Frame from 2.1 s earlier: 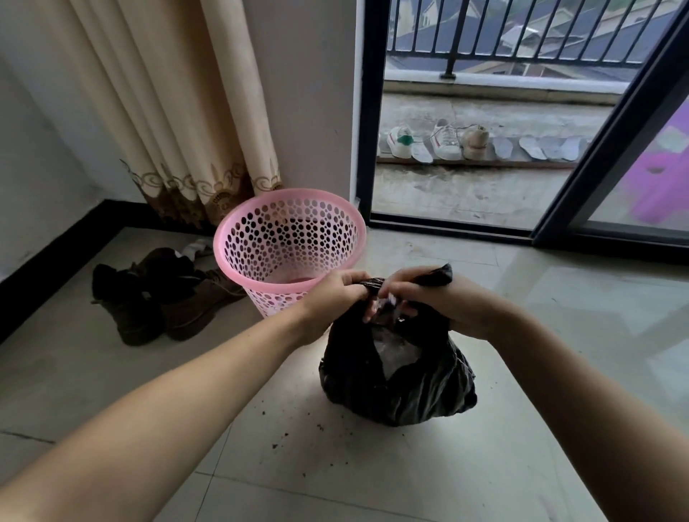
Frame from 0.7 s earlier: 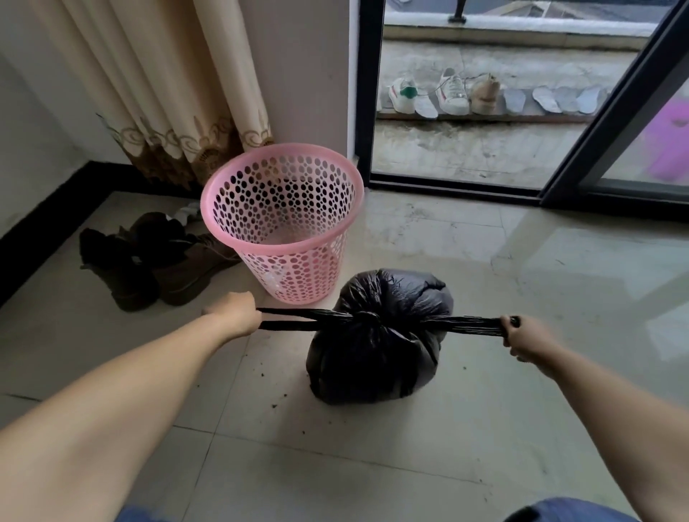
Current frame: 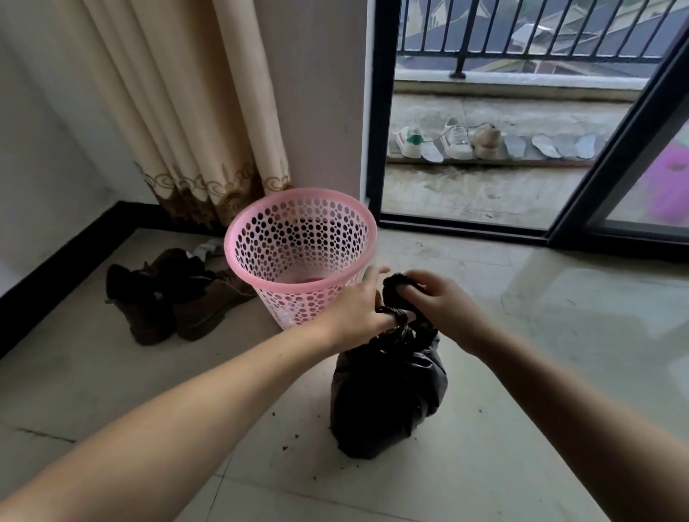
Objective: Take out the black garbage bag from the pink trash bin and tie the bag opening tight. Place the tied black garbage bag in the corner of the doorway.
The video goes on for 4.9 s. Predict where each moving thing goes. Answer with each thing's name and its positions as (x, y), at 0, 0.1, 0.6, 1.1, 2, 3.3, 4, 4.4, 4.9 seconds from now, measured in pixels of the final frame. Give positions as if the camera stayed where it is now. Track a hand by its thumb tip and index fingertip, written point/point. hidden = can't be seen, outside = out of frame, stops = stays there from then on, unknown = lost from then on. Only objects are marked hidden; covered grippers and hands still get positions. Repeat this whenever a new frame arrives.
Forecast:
black garbage bag: (385, 382) (387, 383) (383, 387) (378, 399) (437, 245) hidden hidden hidden hidden
left hand: (407, 315)/(396, 267) (402, 314)/(400, 286) (378, 278)/(378, 275) (385, 330)/(370, 337) (419, 160)/(380, 164) unknown
right hand: (396, 286)/(387, 288) (388, 293)/(382, 306) (398, 291)/(401, 294) (397, 331)/(406, 341) (453, 173)/(470, 189) unknown

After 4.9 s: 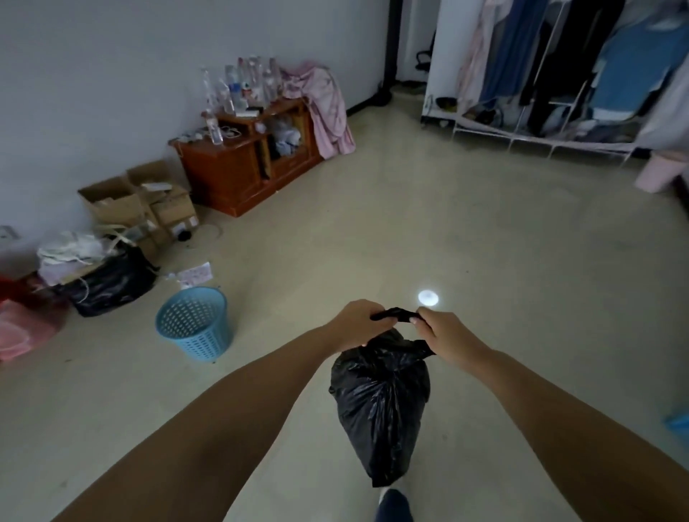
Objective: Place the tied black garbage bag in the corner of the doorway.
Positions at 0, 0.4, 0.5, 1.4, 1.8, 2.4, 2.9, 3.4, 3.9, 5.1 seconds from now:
black garbage bag: (381, 404) (425, 273) (421, 255) (440, 144) (436, 119) (422, 97) (416, 83) (401, 71) (400, 65) (391, 51)
left hand: (394, 317)/(378, 332) (415, 226)/(405, 236) (417, 211)/(407, 218) (438, 123)/(432, 126) (435, 100)/(432, 103) (423, 81)/(420, 84) (414, 72)/(411, 74) (403, 62)/(400, 63) (399, 57)/(397, 57) (390, 45)/(389, 44)
right hand: (414, 318)/(423, 332) (429, 227)/(437, 234) (430, 212)/(437, 217) (447, 122)/(450, 125) (443, 100)/(445, 104) (429, 81)/(430, 84) (418, 71)/(420, 73) (407, 61)/(408, 63) (402, 56)/(403, 59) (393, 45)/(394, 47)

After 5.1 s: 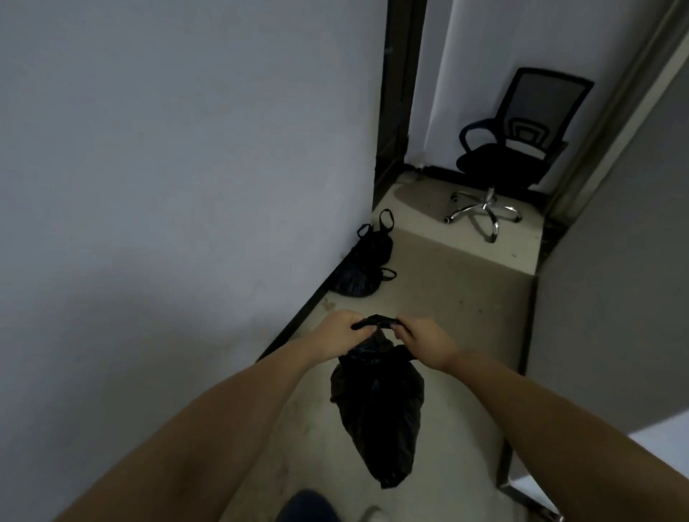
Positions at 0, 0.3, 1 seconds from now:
black garbage bag: (378, 407) (372, 308) (350, 236)
left hand: (374, 325)/(360, 339) (368, 261)/(367, 272) (333, 230)/(332, 234)
right hand: (394, 324)/(400, 336) (385, 260)/(386, 265) (345, 235)/(346, 235)

